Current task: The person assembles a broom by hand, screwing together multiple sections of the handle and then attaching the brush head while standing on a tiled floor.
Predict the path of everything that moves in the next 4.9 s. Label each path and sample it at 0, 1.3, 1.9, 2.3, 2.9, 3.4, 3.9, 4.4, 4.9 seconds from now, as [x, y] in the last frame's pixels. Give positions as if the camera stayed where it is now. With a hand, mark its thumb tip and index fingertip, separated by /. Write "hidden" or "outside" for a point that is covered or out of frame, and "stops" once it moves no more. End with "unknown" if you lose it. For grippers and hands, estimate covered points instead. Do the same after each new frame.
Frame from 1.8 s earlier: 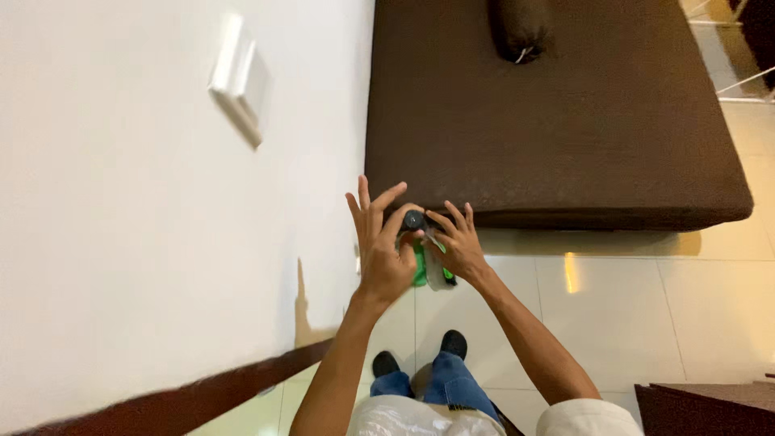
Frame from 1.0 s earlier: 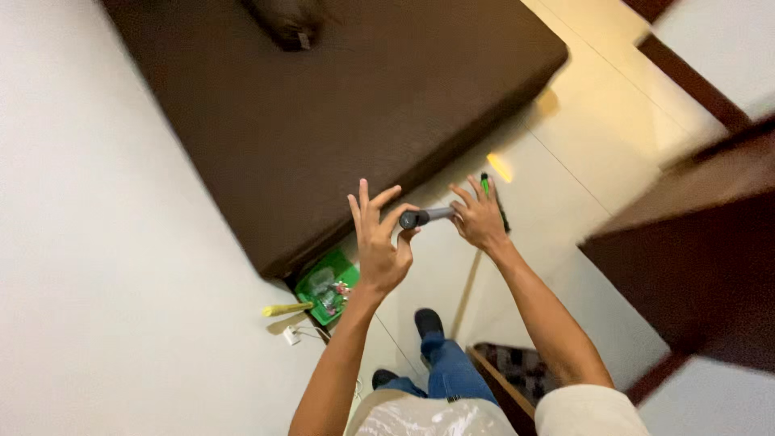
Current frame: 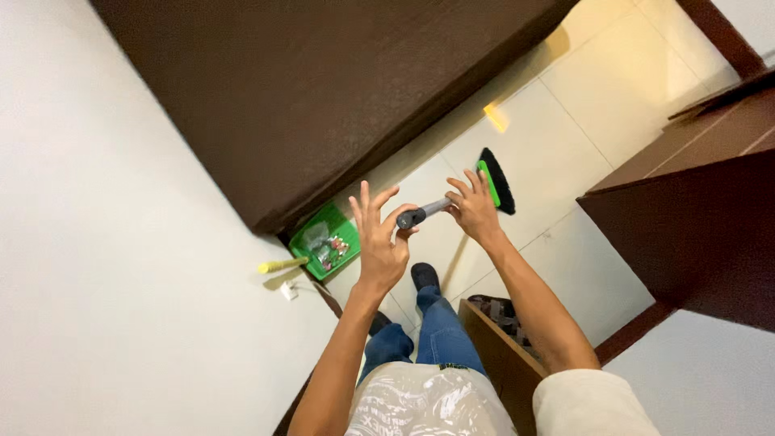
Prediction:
broom with gray handle and green and black brush head: [453, 202] [250, 318] [274, 312] [341, 257] [520, 208] [564, 240] [562, 252] [475, 218] [381, 229]
left hand: [411, 225]/[417, 211] [181, 368]/[172, 358] [201, 357]/[195, 345] [290, 291]/[287, 280] [482, 224]/[496, 211] [537, 235]/[558, 227] [536, 243]/[557, 236] [435, 219]/[453, 206] [326, 256]/[330, 244]
right hand: [447, 210]/[447, 197] [279, 297]/[274, 287] [298, 290]/[303, 278] [358, 249]/[358, 238] [510, 214]/[515, 201] [546, 248]/[552, 237] [541, 256]/[549, 248] [466, 225]/[474, 215] [388, 230]/[392, 217]

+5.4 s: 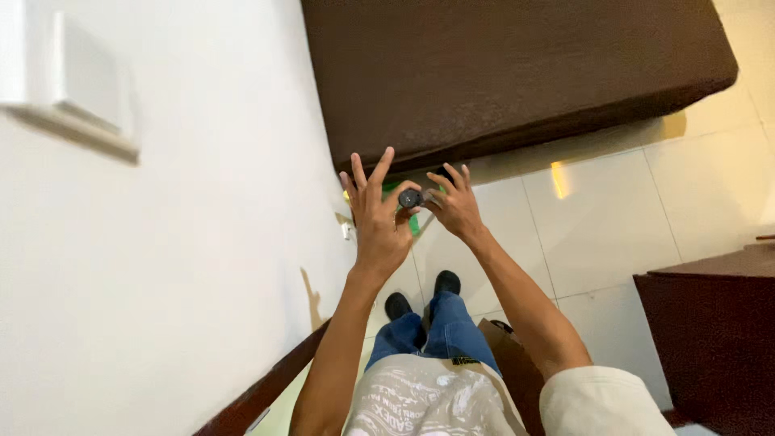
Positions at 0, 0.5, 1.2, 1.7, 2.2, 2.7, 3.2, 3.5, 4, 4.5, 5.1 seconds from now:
broom with gray handle and green and black brush head: [421, 202] [394, 218] [557, 169] [645, 168] [632, 189] [668, 176] [691, 169] [711, 168] [759, 166] outside outside
left hand: [413, 206]/[419, 194] [379, 219]/[391, 199] [584, 164]/[579, 142] [660, 169]/[668, 154] [666, 183]/[695, 169] [695, 174]/[714, 152] [709, 160]/[709, 145] [725, 163]/[721, 150] outside outside outside
right hand: [427, 205]/[430, 196] [394, 218]/[392, 206] [533, 180]/[539, 170] [607, 187]/[615, 173] [597, 207]/[608, 199] [639, 199]/[700, 199] [709, 233]/outside outside outside outside outside

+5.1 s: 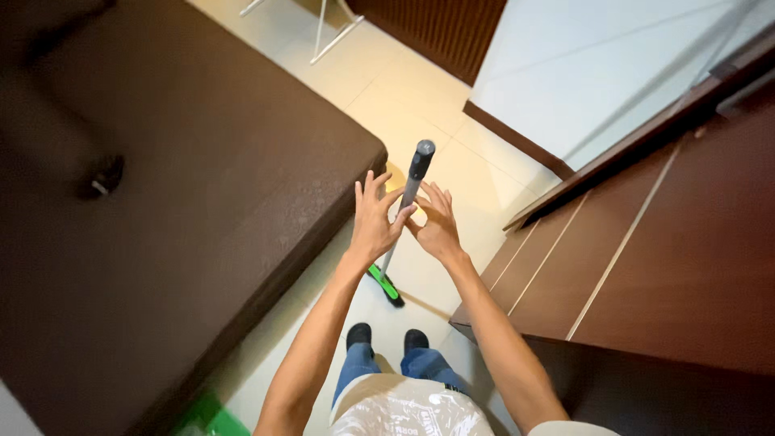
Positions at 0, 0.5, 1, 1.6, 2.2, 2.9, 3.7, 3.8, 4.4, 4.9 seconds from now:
broom with gray handle and green and black brush head: [402, 220] [409, 203] [425, 175] [435, 139] [422, 122] [410, 105] [397, 152] [394, 159] [434, 130] [433, 116]
left hand: [415, 211]/[407, 192] [303, 211]/[322, 192] [293, 178]/[315, 164] [376, 162]/[363, 126] [418, 122]/[406, 80] [402, 142]/[400, 122] [393, 192]/[395, 172] [394, 199]/[395, 181] [433, 177]/[433, 158] [414, 150]/[415, 131]
right hand: [403, 219]/[409, 196] [409, 197]/[415, 186] [422, 168]/[434, 153] [432, 133]/[441, 126] [424, 127]/[420, 111] [413, 142]/[405, 123] [399, 185]/[396, 167] [399, 190]/[395, 173] [432, 161]/[432, 147] [435, 146]/[432, 130]

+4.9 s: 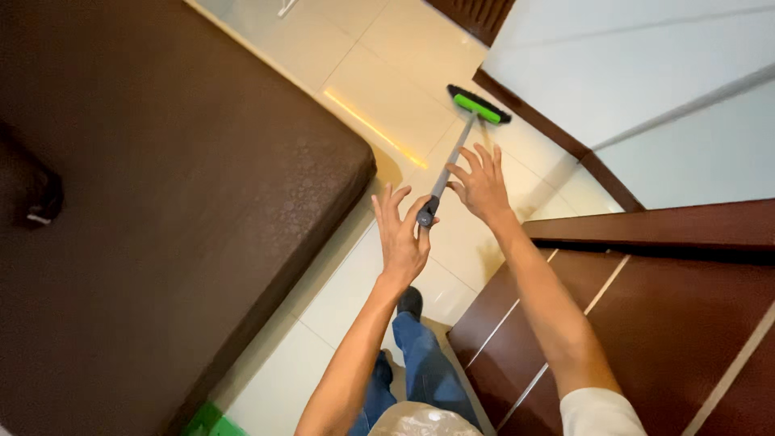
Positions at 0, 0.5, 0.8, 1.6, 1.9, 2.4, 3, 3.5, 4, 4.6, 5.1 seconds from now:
broom with gray handle and green and black brush head: [452, 161] [423, 186] [404, 220] [378, 275] [390, 241] [409, 200] [387, 246] [350, 368] [359, 378] [404, 251] [399, 256]
left hand: [429, 220]/[431, 199] [397, 255]/[400, 237] [383, 298]/[385, 280] [364, 352]/[356, 346] [379, 323]/[374, 316] [389, 279]/[386, 268] [361, 338]/[358, 330] outside outside [376, 335]/[371, 326] [369, 351]/[363, 341]
right hand: [451, 186]/[448, 168] [425, 211]/[419, 197] [410, 239]/[403, 224] [384, 285]/[374, 279] [398, 261]/[389, 255] [413, 226]/[404, 217] [387, 270]/[377, 263] [349, 366]/[340, 359] [363, 370]/[351, 367] [406, 270]/[395, 261] [400, 279]/[388, 271]

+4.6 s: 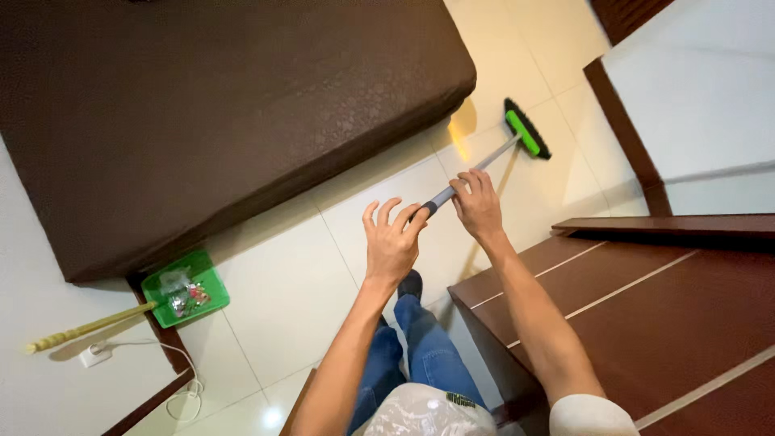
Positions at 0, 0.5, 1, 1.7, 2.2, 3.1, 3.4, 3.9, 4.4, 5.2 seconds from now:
broom with gray handle and green and black brush head: [477, 168] [468, 173] [442, 205] [426, 234] [441, 218] [438, 200] [432, 215] [422, 228] [417, 221] [454, 177]
left hand: [422, 223]/[425, 210] [406, 235]/[408, 222] [376, 258]/[368, 243] [365, 285]/[355, 271] [381, 271]/[373, 257] [366, 267]/[357, 249] [364, 276]/[358, 261] [357, 298]/[349, 282] [353, 284]/[345, 260] [375, 229]/[372, 213]
right hand: [455, 197]/[453, 182] [444, 204]/[440, 189] [415, 226]/[412, 210] [407, 256]/[408, 233] [456, 215]/[458, 206] [436, 202]/[413, 207] [427, 223]/[429, 211] [401, 250]/[400, 227] [402, 240]/[401, 225] [429, 205]/[426, 187]

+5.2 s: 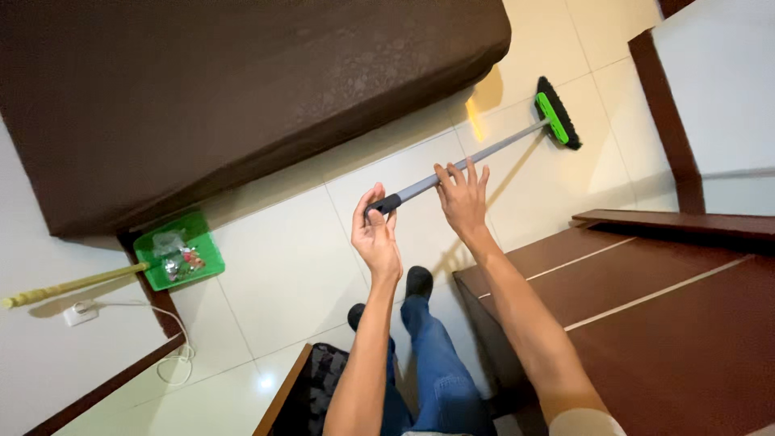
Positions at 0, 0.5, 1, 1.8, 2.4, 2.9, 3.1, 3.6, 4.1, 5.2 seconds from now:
broom with gray handle and green and black brush head: [471, 159] [423, 191] [323, 265] [339, 264] [458, 201] [434, 203] [405, 216] [306, 272] [283, 284] [440, 198]
left hand: [373, 209]/[372, 191] [323, 249]/[318, 227] [201, 343]/[200, 318] [226, 332]/[214, 302] [364, 223]/[357, 201] [317, 235]/[322, 219] [284, 257]/[293, 237] [155, 353]/[167, 318] [139, 381]/[152, 352] [335, 245]/[343, 223]
right hand: [439, 187]/[437, 166] [398, 209]/[395, 193] [304, 276]/[298, 259] [327, 263]/[324, 253] [435, 206]/[433, 195] [407, 214]/[405, 203] [384, 226]/[381, 216] [298, 270]/[291, 260] [281, 280]/[275, 271] [419, 210]/[416, 199]

